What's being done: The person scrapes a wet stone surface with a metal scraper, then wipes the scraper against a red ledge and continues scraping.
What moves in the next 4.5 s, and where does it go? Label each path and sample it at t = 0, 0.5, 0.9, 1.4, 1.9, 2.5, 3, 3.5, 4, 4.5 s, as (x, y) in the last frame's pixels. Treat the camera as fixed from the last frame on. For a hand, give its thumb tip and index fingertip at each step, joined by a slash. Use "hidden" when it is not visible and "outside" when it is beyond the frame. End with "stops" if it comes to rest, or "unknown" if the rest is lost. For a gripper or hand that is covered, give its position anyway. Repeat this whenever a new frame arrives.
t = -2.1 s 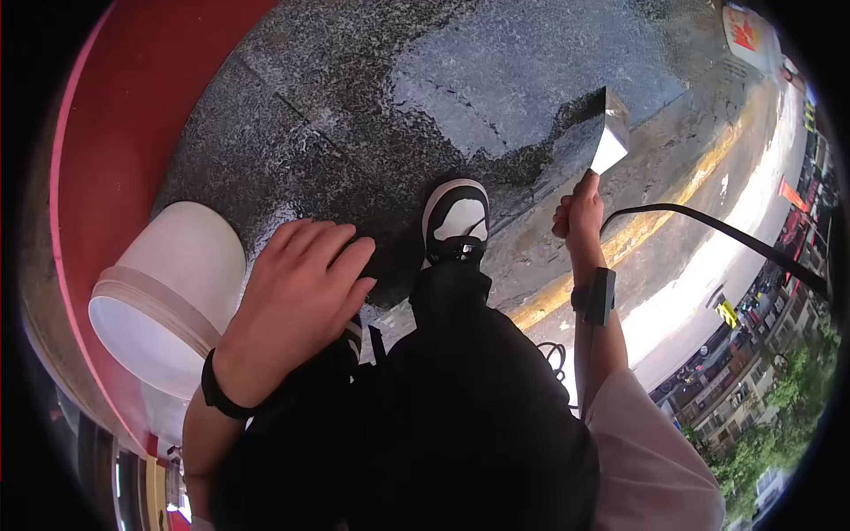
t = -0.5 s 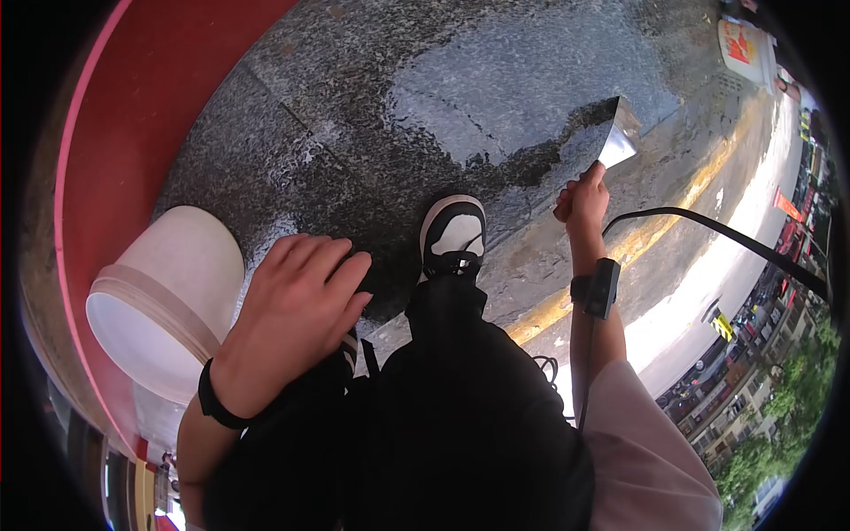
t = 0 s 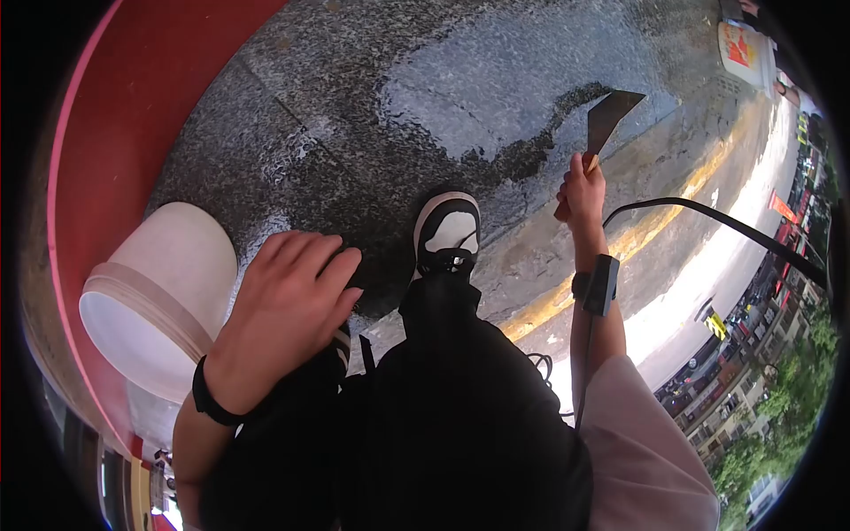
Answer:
metal scraper with wooden handle: (598, 137) (610, 138) (612, 138) (619, 149) (619, 146) (622, 139) (620, 144) (621, 142) (621, 141) (614, 141)
right hand: (580, 151)/(572, 163) (603, 153)/(587, 170) (605, 153)/(590, 170) (612, 163)/(597, 181) (611, 158)/(596, 175) (615, 153)/(599, 171) (612, 155)/(597, 173) (613, 152)/(597, 169) (612, 154)/(599, 173) (603, 156)/(597, 182)

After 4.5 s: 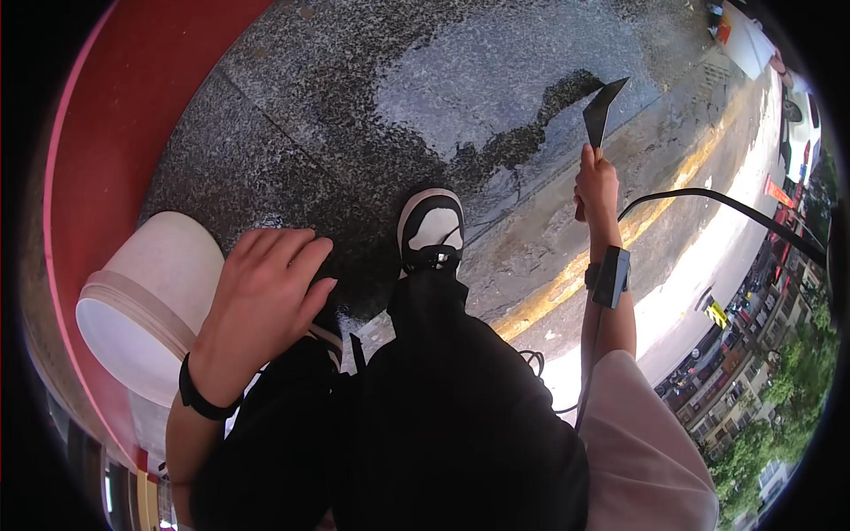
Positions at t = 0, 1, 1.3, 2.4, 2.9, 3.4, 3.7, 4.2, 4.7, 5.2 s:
metal scraper with wooden handle: (596, 129) (572, 113) (602, 135) (585, 164) (588, 156) (589, 166) (581, 175) (550, 220) (555, 228) (548, 242)
right hand: (585, 144)/(581, 171) (564, 138)/(561, 161) (597, 154)/(572, 174) (571, 177)/(555, 198) (574, 177)/(558, 200) (575, 184)/(559, 210) (566, 195)/(547, 223) (536, 249)/(523, 269) (557, 252)/(542, 277) (546, 264)/(525, 287)

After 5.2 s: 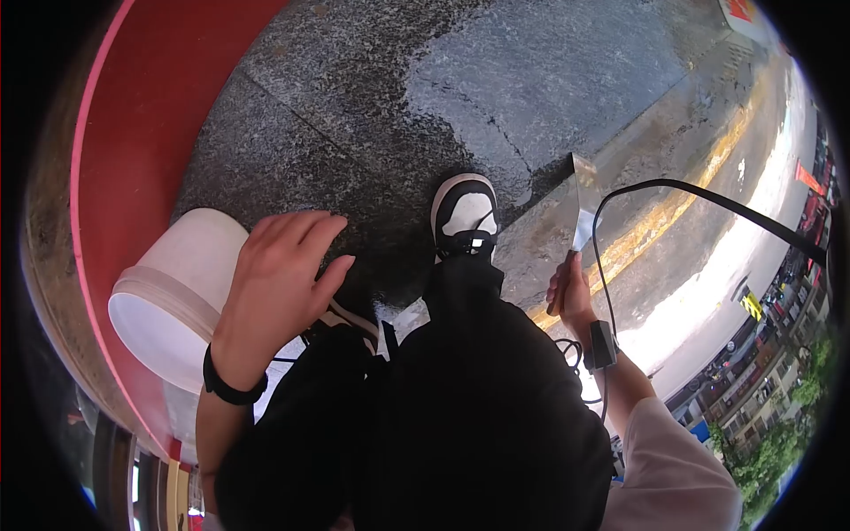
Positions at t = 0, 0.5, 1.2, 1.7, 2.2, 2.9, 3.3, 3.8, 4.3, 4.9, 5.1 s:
metal scraper with wooden handle: (583, 226) (597, 200) (626, 184) (561, 237) (607, 181) (611, 221) (599, 186) (573, 167) (575, 145) stops
right hand: (581, 248)/(560, 272) (591, 221)/(569, 243) (618, 201)/(593, 213) (558, 263)/(538, 294) (598, 202)/(573, 219) (603, 234)/(581, 254) (595, 214)/(576, 238) (574, 197)/(554, 224) (571, 172)/(552, 204) (574, 171)/(571, 194) (577, 172)/(578, 192)

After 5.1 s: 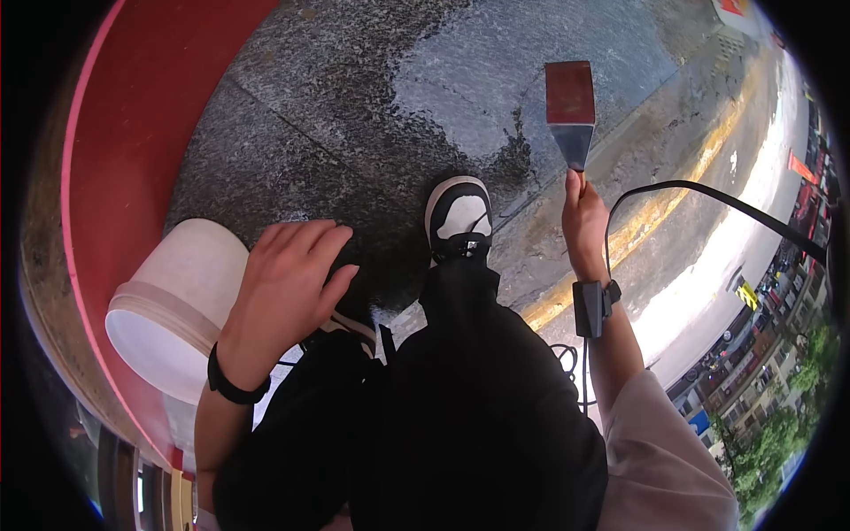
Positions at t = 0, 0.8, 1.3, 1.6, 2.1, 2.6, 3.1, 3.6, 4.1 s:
metal scraper with wooden handle: (572, 141) (439, 153) (580, 137) (412, 106) (294, 172) (314, 150) (445, 62) (538, 24) (632, 88)
left hand: (345, 267)/(344, 233) (342, 272)/(341, 237) (363, 296)/(361, 267) (411, 315)/(410, 306) (393, 373)/(370, 360) (340, 374)/(331, 334) (341, 313)/(335, 258) (338, 274)/(334, 223) (305, 294)/(304, 257)
right hand: (571, 171)/(571, 191) (478, 181)/(490, 202) (559, 165)/(548, 165) (445, 167)/(444, 174) (349, 190)/(368, 175) (382, 189)/(396, 165) (469, 120)/(490, 149) (524, 60)/(509, 78) (622, 105)/(601, 119)

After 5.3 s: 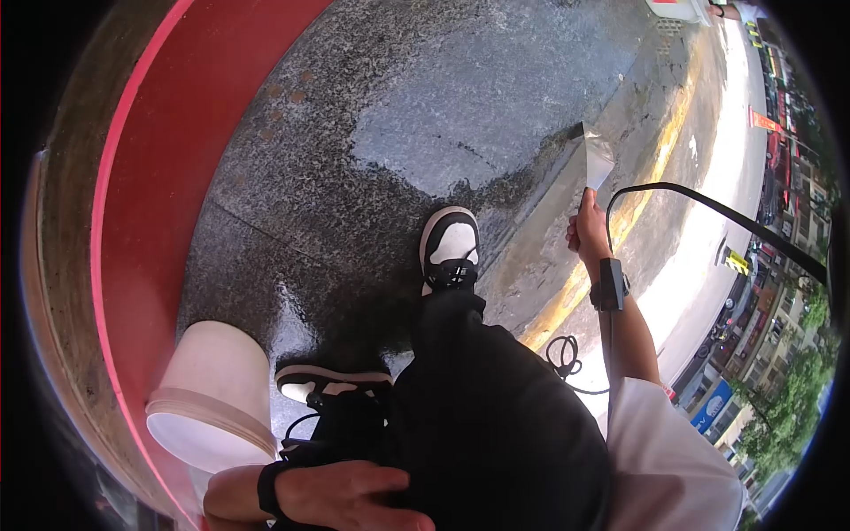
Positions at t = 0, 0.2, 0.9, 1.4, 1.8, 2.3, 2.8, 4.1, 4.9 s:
metal scraper with wooden handle: (596, 170) (596, 171) (593, 173) (583, 176) (570, 167) (568, 160) (565, 155) (574, 157) (574, 160)
left hand: (342, 521)/(385, 492) (346, 519)/(386, 491) (348, 524)/(386, 490) (353, 523)/(378, 487) (366, 522)/(387, 525) outside/(395, 512) (350, 526)/(382, 484) outside unknown
right hand: (589, 187)/(575, 207) (590, 188)/(574, 209) (586, 190)/(567, 207) (581, 196)/(565, 219) (567, 189)/(559, 217) (562, 184)/(551, 212) (558, 178)/(542, 203) (572, 184)/(571, 208) (573, 183)/(560, 216)

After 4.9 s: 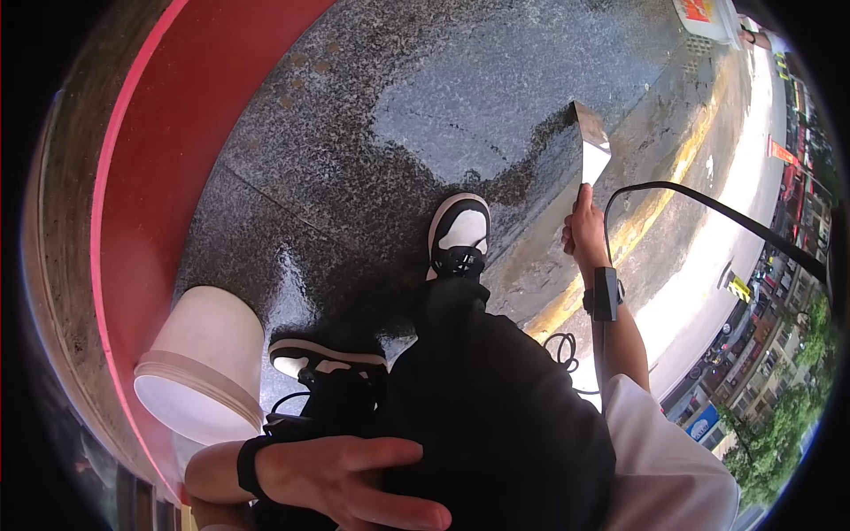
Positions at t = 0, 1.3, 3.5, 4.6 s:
right hand: (589, 185)/(573, 216) (581, 187)/(569, 216) (584, 177)/(568, 207) (591, 176)/(573, 198)

